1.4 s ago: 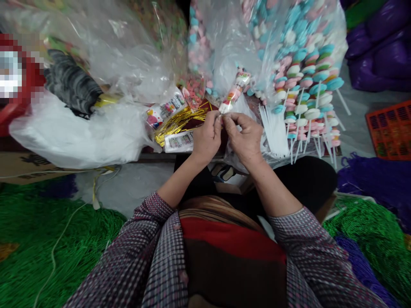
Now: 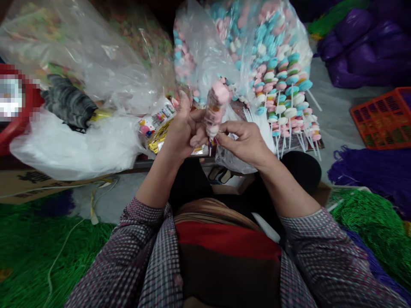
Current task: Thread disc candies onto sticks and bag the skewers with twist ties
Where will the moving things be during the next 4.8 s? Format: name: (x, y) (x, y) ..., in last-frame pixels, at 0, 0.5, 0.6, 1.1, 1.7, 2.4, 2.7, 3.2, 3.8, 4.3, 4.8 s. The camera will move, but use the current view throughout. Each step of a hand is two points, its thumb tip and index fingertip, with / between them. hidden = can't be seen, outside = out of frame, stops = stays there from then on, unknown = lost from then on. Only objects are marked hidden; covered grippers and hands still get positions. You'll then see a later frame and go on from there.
bagged pink candy skewer: (216, 110) (210, 114) (220, 121) (309, 167) hidden hidden hidden hidden hidden hidden hidden
clear printed candy bag: hidden hidden hidden hidden hidden (187, 144) (193, 129) (189, 121) (198, 134) (180, 109) (221, 134)
left hand: (182, 87)/(221, 125) (207, 110)/(218, 130) (224, 133)/(224, 130) (248, 162)/(268, 150) (201, 138)/(203, 132) (190, 128)/(189, 131) (189, 124)/(189, 128) (185, 118)/(187, 124) (198, 127)/(195, 130) (175, 107)/(181, 110) (221, 130)/(210, 140)
right hand: (214, 130)/(212, 136) (214, 132)/(213, 137) (215, 133)/(216, 139) (320, 127)/(301, 138) (334, 176)/(332, 174) (247, 127)/(242, 127) (228, 121)/(223, 127) (204, 130)/(201, 134) (206, 127)/(202, 118) (205, 131)/(199, 122) (223, 125)/(222, 126)

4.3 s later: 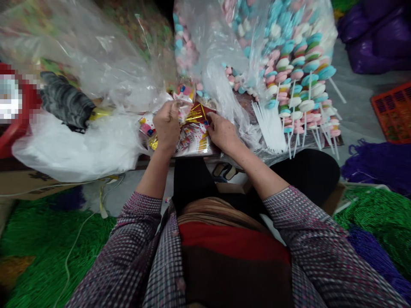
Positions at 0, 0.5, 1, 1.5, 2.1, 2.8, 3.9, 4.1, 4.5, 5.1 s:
clear printed candy bag: (182, 104) (227, 132) (238, 146) (236, 137) (233, 124) (249, 135) (251, 136) (247, 130) (236, 113) (230, 117)
left hand: (177, 103)/(184, 105) (227, 128)/(215, 139) (240, 148)/(231, 150) (244, 132)/(231, 137) (241, 126)/(229, 128) (254, 135)/(235, 139) (253, 133)/(239, 138) (243, 124)/(234, 127) (228, 113)/(218, 116) (222, 118)/(215, 123)
right hand: (209, 128)/(203, 118) (229, 122)/(228, 123) (248, 132)/(249, 143) (243, 131)/(248, 141) (256, 120)/(252, 128) (265, 139)/(258, 133) (268, 135)/(261, 129) (282, 118)/(274, 121) (302, 85)/(303, 86) (348, 92)/(335, 102)

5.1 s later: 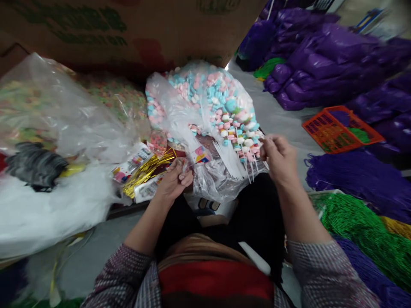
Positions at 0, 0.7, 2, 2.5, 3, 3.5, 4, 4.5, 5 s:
clear printed candy bag: (191, 161) (196, 174) (206, 170) (205, 160) (203, 162) (199, 146) (194, 150) (188, 150) (214, 172)
pastel disc candy skewer: (252, 137) (239, 170) (224, 174) (212, 166) (204, 163) (200, 148) (195, 151) (189, 151) (215, 173)
left hand: (184, 163)/(182, 166) (185, 170)/(189, 168) (177, 161)/(199, 155) (221, 171)/(217, 166) (205, 166)/(209, 151) (218, 162)/(218, 161) (215, 171)/(207, 179) (214, 158)/(211, 145) (227, 198)/(222, 209)
right hand: (262, 138)/(259, 143) (273, 173)/(270, 179) (257, 180)/(254, 183) (236, 186)/(233, 186) (226, 182)/(225, 192) (215, 186)/(213, 193) (216, 180)/(212, 185) (207, 187)/(205, 195) (230, 181)/(219, 162)

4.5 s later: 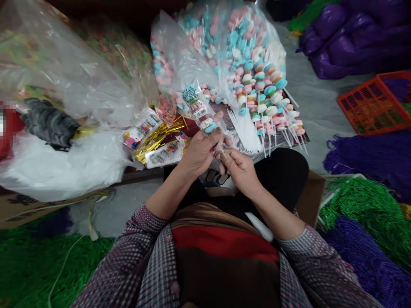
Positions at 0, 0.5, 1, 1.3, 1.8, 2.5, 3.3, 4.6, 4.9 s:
clear printed candy bag: (200, 111) (230, 137) (226, 133) (219, 127) (147, 122) (148, 124) (148, 123) (196, 123) (208, 130)
pastel disc candy skewer: (202, 113) (230, 138) (226, 133) (219, 127) (147, 122) (148, 124) (148, 123) (196, 123) (208, 131)
gold twist tie: hidden hidden hidden hidden hidden (184, 122) (182, 122) (187, 143) (195, 149)
left hand: (232, 120)/(227, 108) (243, 165)/(234, 177) (230, 150)/(227, 160) (213, 145)/(205, 151) (153, 132)/(155, 141) (154, 131)/(160, 142) (154, 132)/(159, 142) (188, 137)/(186, 154) (198, 141)/(186, 162)
right hand: (220, 154)/(217, 163) (249, 146)/(236, 127) (214, 140)/(217, 128) (205, 129)/(214, 129) (182, 130)/(180, 134) (188, 126)/(184, 127) (183, 123)/(185, 128) (184, 142)/(190, 142) (191, 151)/(189, 140)

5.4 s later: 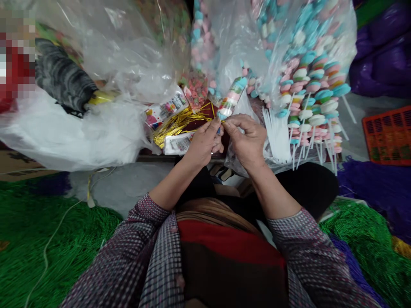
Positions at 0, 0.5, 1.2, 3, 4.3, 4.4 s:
clear printed candy bag: (231, 100) (233, 95) (214, 115) hidden hidden hidden
pastel disc candy skewer: (231, 100) (232, 97) (214, 115) hidden hidden hidden
gold twist tie: (222, 122) (226, 124) (222, 138) hidden hidden hidden
clear printed candy bag: hidden hidden hidden (199, 135) (246, 152) (244, 148)
left hand: (222, 110)/(220, 132) (230, 121)/(225, 126) (197, 92)/(226, 121) (200, 124)/(198, 127) (241, 152)/(231, 154) (240, 148)/(227, 154)
right hand: (221, 121)/(223, 130) (230, 122)/(227, 128) (227, 137)/(222, 141) (304, 151)/(295, 151) (258, 136)/(261, 155) (260, 134)/(266, 156)

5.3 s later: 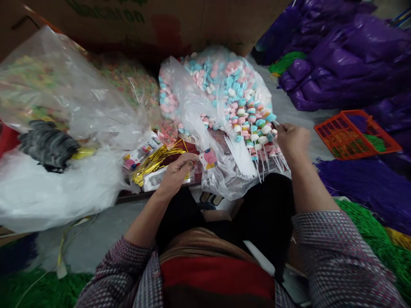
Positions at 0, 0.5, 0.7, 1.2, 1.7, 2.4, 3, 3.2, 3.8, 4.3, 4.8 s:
clear printed candy bag: (199, 161) (201, 160) (200, 163) (202, 168) (203, 168) (216, 169) (215, 169) (216, 169) (210, 174) (199, 162) (199, 164)
blue-ended disc candy skewer: (260, 133) (252, 150) (242, 158) (239, 167) (242, 165) (224, 143) (220, 144) (221, 146) (213, 164) (240, 155) (234, 168)
left hand: (193, 161)/(197, 161) (192, 160)/(196, 161) (192, 162)/(197, 162) (192, 166)/(199, 165) (192, 167)/(198, 166) (203, 167)/(206, 168) (203, 169)/(208, 170) (202, 168)/(208, 169) (202, 170)/(206, 171) (189, 163)/(190, 163) (190, 164)/(191, 165)
right hand: (277, 128)/(280, 133) (277, 162)/(275, 161) (272, 167)/(266, 166) (271, 173)/(264, 172) (272, 173)/(266, 172) (246, 166)/(240, 166) (237, 164)/(234, 166) (237, 166)/(235, 167) (222, 179)/(220, 184) (256, 174)/(250, 175) (257, 181)/(254, 180)

